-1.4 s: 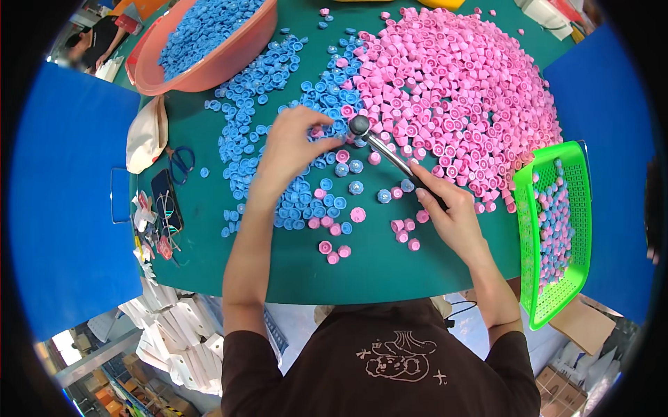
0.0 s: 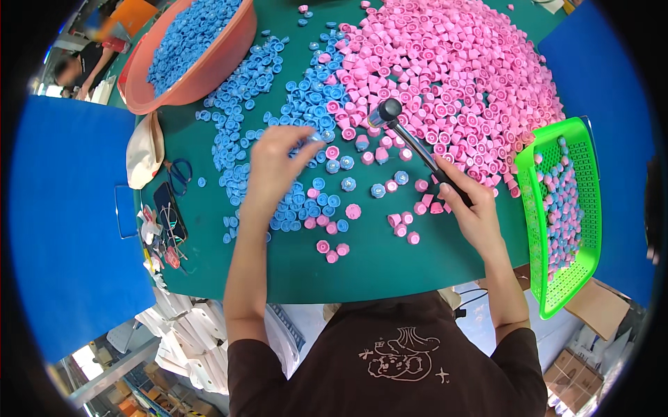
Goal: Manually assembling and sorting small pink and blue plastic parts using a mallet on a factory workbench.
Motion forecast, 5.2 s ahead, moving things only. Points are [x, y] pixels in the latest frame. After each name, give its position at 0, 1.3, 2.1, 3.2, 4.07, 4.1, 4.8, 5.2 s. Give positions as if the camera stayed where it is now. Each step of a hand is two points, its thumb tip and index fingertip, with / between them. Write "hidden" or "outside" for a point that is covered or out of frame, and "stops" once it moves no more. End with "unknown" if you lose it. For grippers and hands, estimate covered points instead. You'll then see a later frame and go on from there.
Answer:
small mallet with black handle: [420, 149] [384, 154] [422, 140] [384, 151] [461, 243] stops
blue plastic cap: [315, 137] [332, 152] [332, 152] [332, 152] hidden hidden hidden hidden
blue plastic cap: hidden [264, 124] [338, 126] [346, 133] hidden hidden hidden hidden
handful of assembled pink and blue parts: hidden hidden hidden hidden [328, 162] [329, 163] [288, 146] [290, 159]
handful of assembled pink and blue parts: hidden hidden hidden hidden hidden hidden [361, 145] [355, 133]
left hand: [312, 141]/[304, 126] [264, 132]/[260, 126] [340, 136]/[336, 119] [290, 130]/[283, 115] [330, 178]/[333, 156] [331, 178]/[333, 156] [279, 145]/[286, 132] [300, 156]/[301, 161]
right hand: [442, 188]/[437, 156] [425, 188]/[416, 157] [444, 178]/[439, 148] [430, 181]/[417, 149] [471, 227]/[473, 212] [455, 210]/[455, 194] [365, 148]/[366, 137] [354, 138]/[353, 124]

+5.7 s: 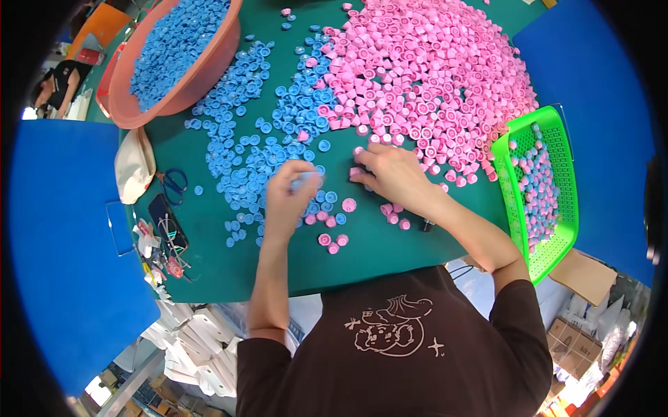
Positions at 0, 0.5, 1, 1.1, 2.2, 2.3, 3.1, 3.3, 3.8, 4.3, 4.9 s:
handful of assembled pink and blue parts: [304, 181] [273, 186] [243, 191] [246, 207] [365, 209] [395, 201] hidden hidden hidden hidden hidden
handful of assembled pink and blue parts: [358, 165] [503, 156] hidden hidden hidden hidden hidden hidden hidden hidden hidden
small bunch of assembled pink and blue parts: hidden [369, 187] [369, 187] [371, 187] [461, 209] [495, 215] hidden hidden hidden hidden hidden
pink plastic cup: [325, 240] [325, 240] [325, 240] [325, 240] [325, 240] [325, 240] [325, 240] [325, 240] [325, 240] [334, 228] [363, 198]
left hand: [317, 181]/[313, 175] [307, 176]/[301, 165] [228, 178]/[246, 173] [226, 195]/[242, 180] [356, 175]/[368, 187] [391, 178]/[405, 185] [269, 236]/[265, 229] [291, 250]/[286, 245] [336, 258]/[332, 248] [325, 227]/[325, 216] [366, 201]/[364, 195]
right hand: [357, 181]/[364, 168] [511, 142]/[496, 128] [454, 185]/[455, 173] [378, 200]/[375, 185] [473, 196]/[453, 194] [497, 199]/[489, 196] [378, 167]/[374, 154] [373, 170]/[371, 153] [511, 192]/[515, 181] [417, 160]/[422, 153] [418, 164]/[415, 159]

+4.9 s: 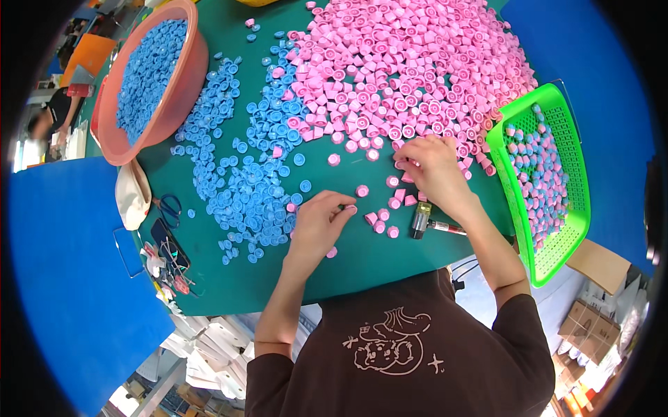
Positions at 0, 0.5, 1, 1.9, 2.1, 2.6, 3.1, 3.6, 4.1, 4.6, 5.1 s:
pink plastic cup: [334, 160] [333, 160] [325, 181] [341, 179] [341, 179] hidden hidden hidden hidden hidden hidden
pink plastic cup: [373, 154] [373, 154] [380, 166] [371, 172] [371, 172] hidden hidden hidden hidden hidden hidden
pink plastic cup: hidden hidden hidden [351, 146] [325, 145] [325, 175] [324, 178] hidden hidden hidden hidden
pink plastic cup: hidden hidden hidden [373, 144] [376, 145] [343, 179] stops
left hand: [351, 209]/[350, 202] [332, 171]/[328, 160] [331, 189]/[327, 169] [351, 152]/[347, 139] [333, 155]/[329, 139] [333, 180]/[323, 169] [341, 146]/[336, 135] [337, 149]/[332, 140] [324, 158]/[318, 153] [327, 164]/[324, 160] [334, 138]/[330, 134]
right hand: [404, 164]/[400, 159] [383, 176]/[381, 171] [379, 170]/[374, 157] [375, 149]/[376, 136] [375, 155]/[369, 136] [347, 169]/[350, 163] [362, 143]/[361, 136] [364, 160]/[362, 155] [349, 170]/[349, 165] [374, 135]/[372, 130] [368, 140]/[363, 131]

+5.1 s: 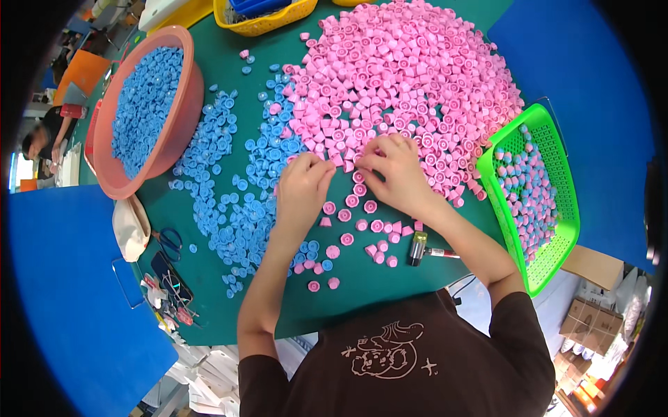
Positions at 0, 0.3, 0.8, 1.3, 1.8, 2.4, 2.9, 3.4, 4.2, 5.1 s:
left hand: [333, 174]/[328, 170] [330, 177]/[327, 171] [334, 183]/[328, 172] [312, 175]/[307, 170] [321, 174]/[316, 164] [324, 226]/[319, 218] [327, 187]/[323, 185] [349, 162]/[347, 156] [342, 167]/[340, 158] [220, 261]/[211, 246]
right hand: [365, 174]/[360, 166] [352, 171]/[353, 166] [348, 178]/[349, 172] [347, 176]/[347, 169] [339, 169]/[336, 163] [383, 163]/[378, 154] [374, 174]/[370, 169] [381, 196]/[381, 187] [474, 185]/[418, 176] [584, 254]/[607, 243]

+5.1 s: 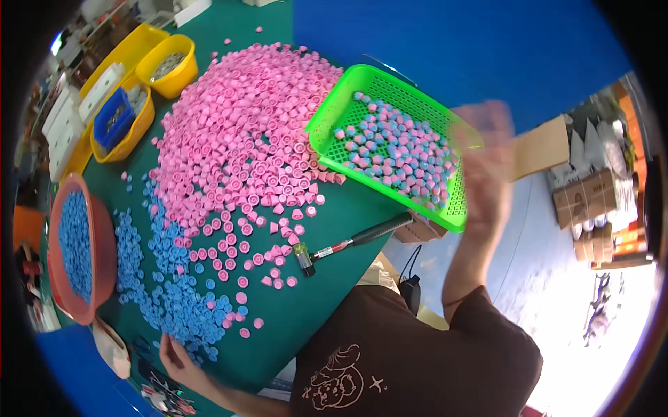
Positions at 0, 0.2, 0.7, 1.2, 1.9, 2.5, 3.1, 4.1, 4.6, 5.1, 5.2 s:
small mallet with black handle: [340, 246] [340, 246] [340, 246] [335, 251] [260, 215] [250, 236] [245, 271] [239, 238] [246, 233] [251, 212] [253, 218]
blue plastic cap: hidden hidden hidden hidden [177, 304] [212, 290] [224, 274] stops
left hand: [172, 344]/[163, 335] [164, 348]/[156, 340] [189, 352]/[180, 347] [185, 305]/[180, 304] [184, 305]/[177, 300] [225, 291]/[211, 286] [239, 275]/[225, 272] [175, 252]/[170, 251] [174, 230]/[165, 223] [177, 228]/[171, 226] [167, 230]/[162, 229]
right hand: [473, 151]/[496, 120] [614, 243]/[622, 266] [367, 269]/[351, 262] [370, 239]/[364, 224] [301, 225]/[298, 226] [293, 247]/[291, 240] [296, 268]/[281, 250] [289, 244]/[278, 224] [293, 246]/[284, 226] [297, 236]/[289, 219] [300, 240]/[292, 221]

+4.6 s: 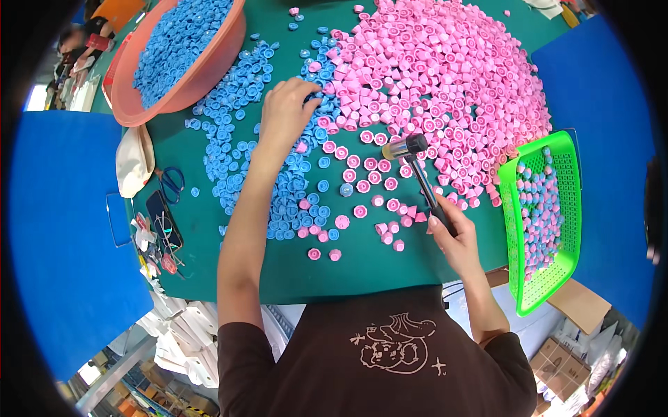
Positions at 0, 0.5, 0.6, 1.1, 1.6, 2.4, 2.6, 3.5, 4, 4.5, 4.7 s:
small mallet with black handle: [426, 186] [444, 175] [440, 180] [449, 175] [438, 180] [430, 176] [430, 179] [438, 152] [434, 169] [426, 166] [424, 164]
blue plastic cap: hidden hidden hidden hidden hidden hidden hidden [321, 93] [379, 139] stops
left hand: [318, 102]/[314, 88] [321, 102]/[314, 95] [308, 96]/[304, 90] [301, 111]/[291, 110] [301, 109]/[289, 109] [365, 143]/[365, 129] [365, 143]/[362, 129] [322, 97]/[318, 85] [377, 147]/[377, 133] [379, 149]/[376, 133] [374, 146]/[370, 129]
right hand: [429, 220]/[432, 194] [440, 215]/[443, 194] [437, 219]/[441, 197] [440, 215]/[445, 192] [436, 218]/[441, 194] [439, 214]/[442, 190] [438, 213]/[441, 188] [449, 189]/[448, 162] [446, 202]/[447, 175] [442, 202]/[443, 175] [442, 202]/[441, 174]

